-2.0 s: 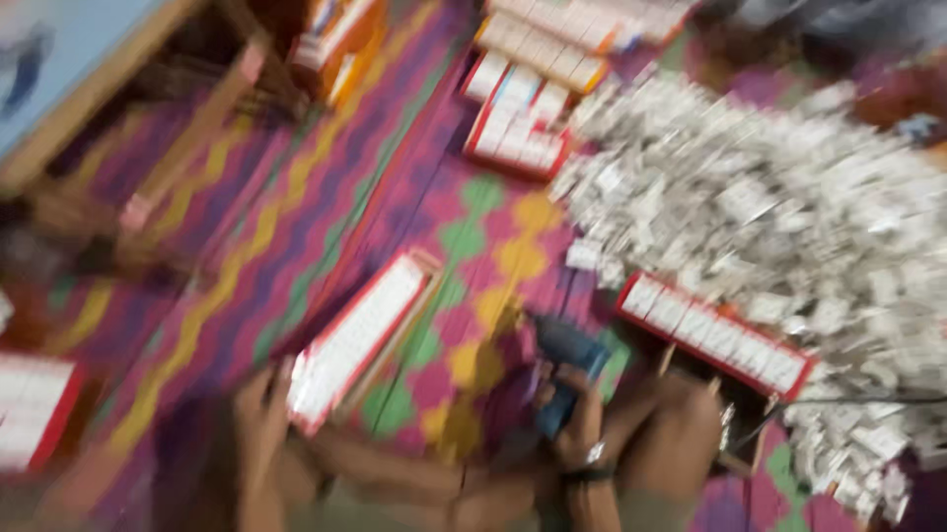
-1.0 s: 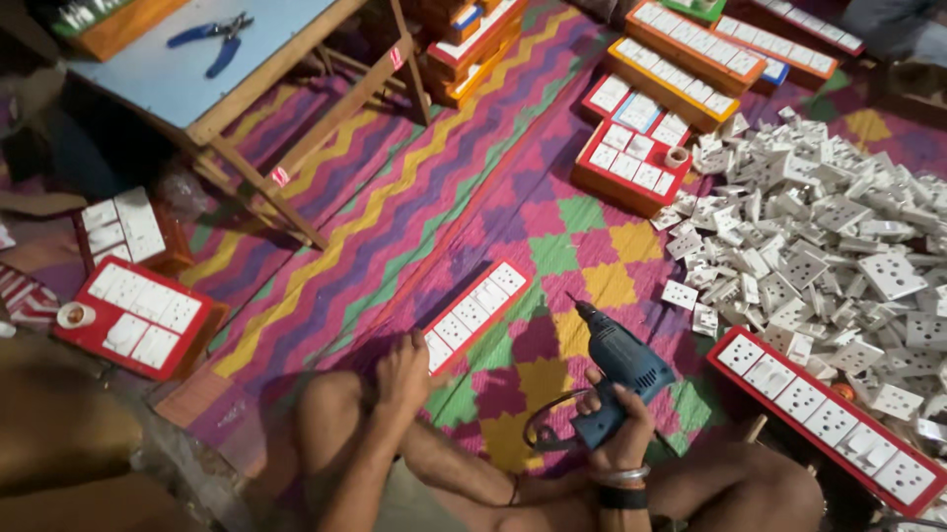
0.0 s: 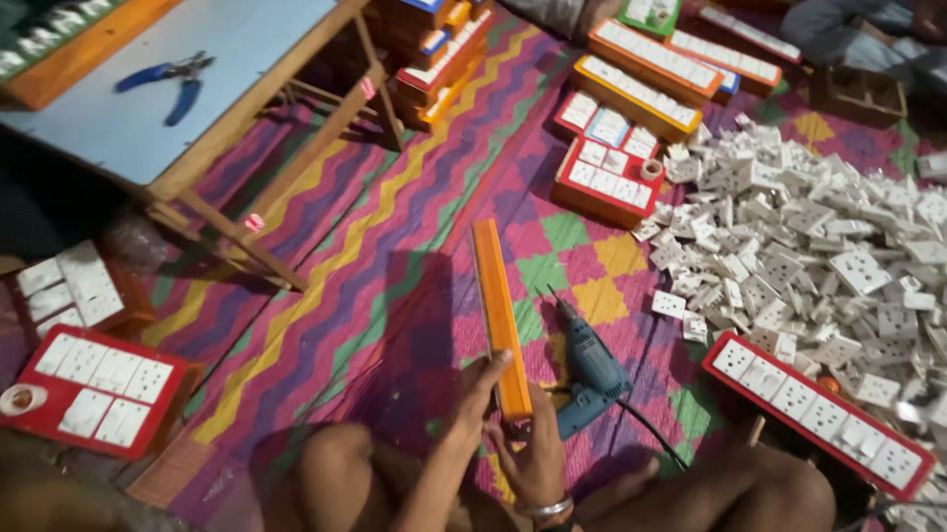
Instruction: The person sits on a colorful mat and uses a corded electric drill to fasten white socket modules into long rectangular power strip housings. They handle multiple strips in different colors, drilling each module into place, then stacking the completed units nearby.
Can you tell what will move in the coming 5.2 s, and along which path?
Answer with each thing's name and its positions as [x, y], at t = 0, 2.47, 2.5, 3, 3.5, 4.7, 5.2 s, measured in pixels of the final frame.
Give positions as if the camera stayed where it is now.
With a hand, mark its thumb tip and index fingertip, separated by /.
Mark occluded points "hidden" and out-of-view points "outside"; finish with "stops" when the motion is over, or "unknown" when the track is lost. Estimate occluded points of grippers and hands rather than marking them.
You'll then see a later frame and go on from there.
orange power strip: [656, 58] [575, 178] [569, 195] [583, 254] stops
yellow power strip: [638, 93] hidden hidden [631, 132] [604, 177] [590, 251] [590, 251]
green power strip: hidden hidden hidden hidden hidden [666, 141] [600, 223]
left hand: [503, 358]/[508, 369] [526, 259]/[509, 246] [525, 258]/[507, 245] [524, 270]/[499, 256] [528, 269]/[500, 257] [533, 258]/[509, 246] [534, 256]/[509, 247]
right hand: [489, 429]/[525, 383] [582, 230]/[610, 206] [576, 246]/[598, 217] [632, 168]/[649, 142] [601, 211]/[613, 167] [650, 159]/[672, 132] [634, 251]/[643, 210]

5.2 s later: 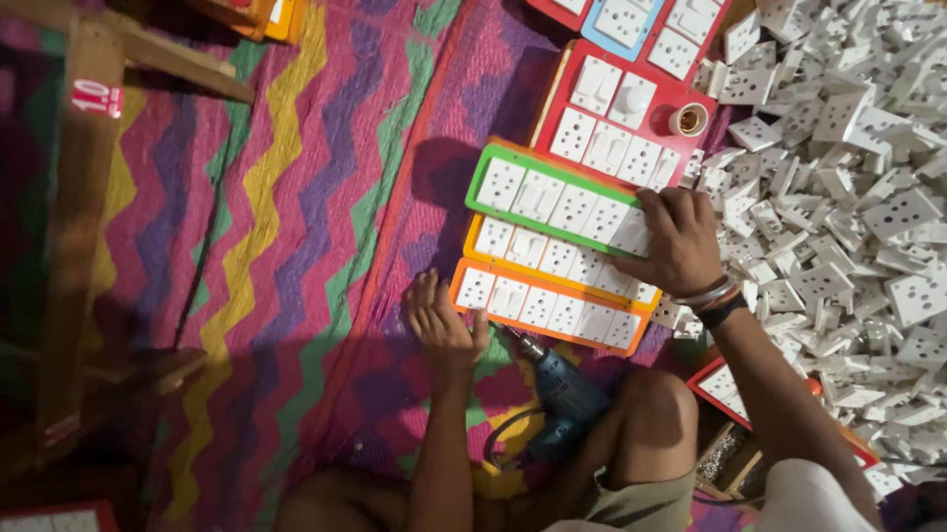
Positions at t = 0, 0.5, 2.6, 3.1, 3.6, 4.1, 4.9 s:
red power strip: hidden hidden [563, 226] [552, 346] stops
light blue power strip: [621, 21] [621, 21] [621, 21] [621, 21] [603, 50] [590, 123] [563, 278]
red switchboard with bulb holder: [624, 123] [624, 123] [624, 123] [631, 148] stops
left hand: [477, 306]/[441, 283] [475, 308]/[438, 288] [492, 348]/[433, 315] [514, 356]/[440, 315] [521, 351]/[451, 314] [506, 358]/[440, 323] [509, 361]/[445, 324]
right hand: [617, 257]/[639, 193] [602, 253]/[626, 191] [611, 292]/[615, 212] [628, 188]/[619, 122] [605, 44]/[612, 9] [584, 174]/[583, 103] [564, 321]/[566, 245]

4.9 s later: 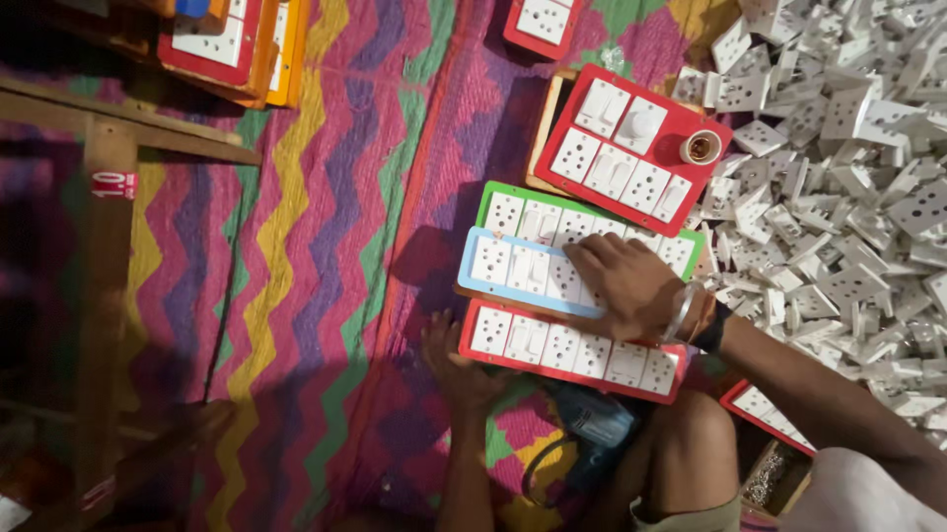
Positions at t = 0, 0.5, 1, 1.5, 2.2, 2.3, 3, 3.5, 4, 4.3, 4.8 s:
blue corded electric drill: [595, 421] [595, 421] [595, 421] [595, 421] [595, 421] [595, 421] [595, 421] [553, 404] [589, 420] [574, 408] [564, 392]
red power strip: [573, 352] [573, 352] [573, 352] [573, 352] [573, 352] [573, 352] [573, 352] [573, 352] [573, 352] [574, 321] [562, 308]
red power strip: [543, 22] [543, 22] outside [574, 239] [577, 199] [586, 201] [616, 230] stops
left hand: [522, 360]/[457, 325] [525, 357]/[460, 321] [513, 342]/[444, 310] [508, 364]/[433, 327] [499, 346]/[425, 311] [501, 347]/[427, 311] [440, 377]/[420, 362] [543, 487]/[528, 473] [552, 507]/[537, 490] [552, 341]/[579, 310] [541, 330]/[567, 295]
right hand: [574, 319]/[574, 243] [586, 326]/[585, 252] outside [588, 265]/[584, 197] [588, 232]/[600, 175] [592, 235]/[606, 180] [558, 417]/[601, 395] [548, 390]/[542, 382] [601, 413]/[569, 405] [571, 416]/[551, 406] [569, 412]/[550, 403]

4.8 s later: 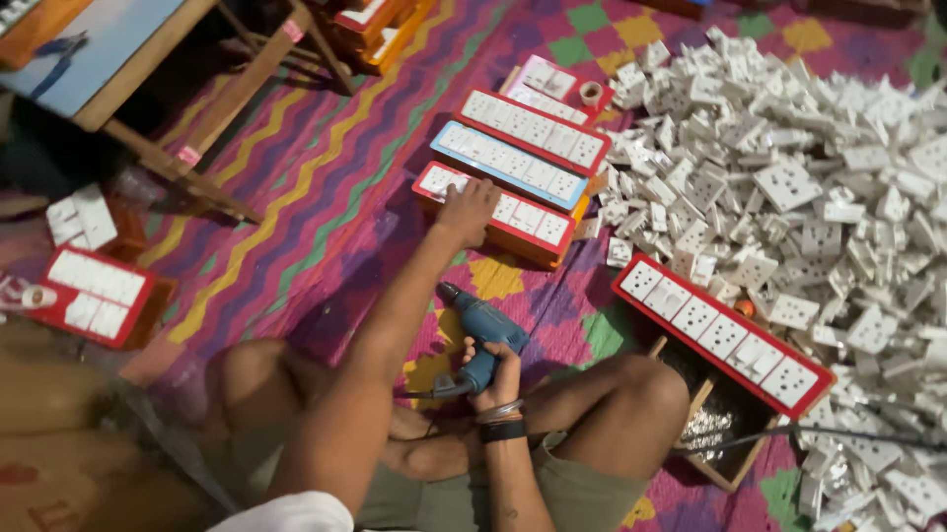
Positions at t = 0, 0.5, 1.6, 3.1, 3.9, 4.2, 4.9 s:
blue corded electric drill: [490, 328] [492, 327] [539, 346] [536, 348] [523, 291] [482, 260] [476, 277]
red power strip: [494, 208] [436, 235] [422, 291] [421, 340] [288, 282] stops
left hand: [480, 235]/[496, 185] [435, 267]/[430, 211] [413, 318]/[382, 285] [393, 324]/[373, 308] outside outside outside
right hand: [488, 342]/[474, 335] [498, 345]/[487, 333] [513, 375]/[533, 372] outside [432, 251]/[437, 251] [395, 264]/[395, 258] [412, 262]/[418, 254]

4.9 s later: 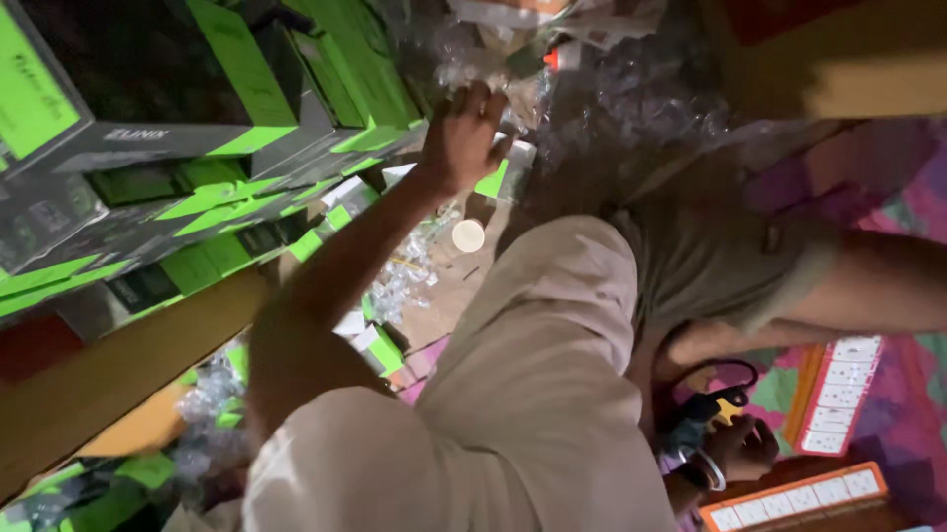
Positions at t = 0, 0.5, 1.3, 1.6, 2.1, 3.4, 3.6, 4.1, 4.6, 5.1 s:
blue corded electric drill: [691, 432] [693, 434] [707, 431] [711, 437] [712, 429] [674, 456] [655, 447] [697, 446] [704, 451] [726, 472]
red power strip: [843, 384] [843, 384] [843, 384] [843, 384] [843, 384] [843, 384] [843, 384] [843, 384] [823, 403] [868, 430]
white paper cup: [468, 235] [449, 272] [720, 490] [714, 519] [650, 413] [685, 188] stops
left hand: [505, 148]/[494, 109] [435, 285]/[461, 249] [678, 492]/[760, 454] outside [606, 418]/[667, 376] [653, 376]/[679, 389] [632, 397]/[652, 413] [613, 405]/[636, 407] [733, 364]/[790, 370] [767, 379]/[833, 377]
right hand: [761, 425]/[765, 429] [749, 408]/[760, 418] [739, 421]/[743, 425] [735, 423]/[739, 426] [737, 418]/[740, 419] [625, 413]/[623, 406] [641, 435]/[629, 430] [691, 433]/[699, 447] [677, 429]/[703, 455] [698, 447]/[707, 464]

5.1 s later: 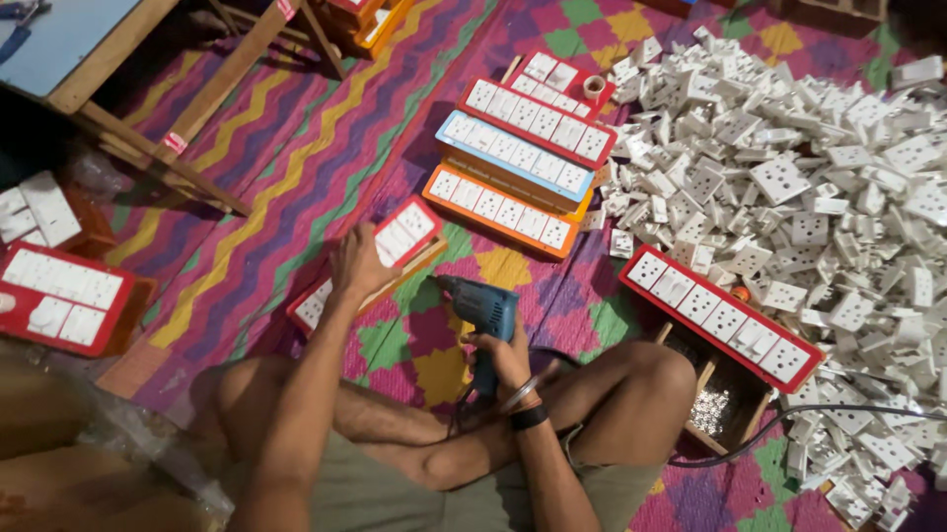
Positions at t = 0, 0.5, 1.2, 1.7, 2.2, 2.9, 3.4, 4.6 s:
blue corded electric drill: [482, 307] [481, 330] [474, 308] [481, 310] [463, 315] [448, 318] stops
red power strip: [365, 266] [362, 284] [364, 294] [362, 299] [364, 291] stops
left hand: [399, 274]/[370, 231] [396, 278]/[379, 233] [412, 258]/[413, 238] [410, 261]/[411, 242] [403, 265]/[401, 247] [405, 267]/[399, 247] [394, 272]/[392, 256] [398, 275]/[392, 259]
right hand: [474, 341]/[490, 311] [474, 359]/[493, 319] [465, 352]/[486, 319] [469, 347]/[492, 315] [457, 360]/[479, 325] [444, 365]/[474, 308] [447, 371]/[464, 335] [444, 363]/[463, 326]

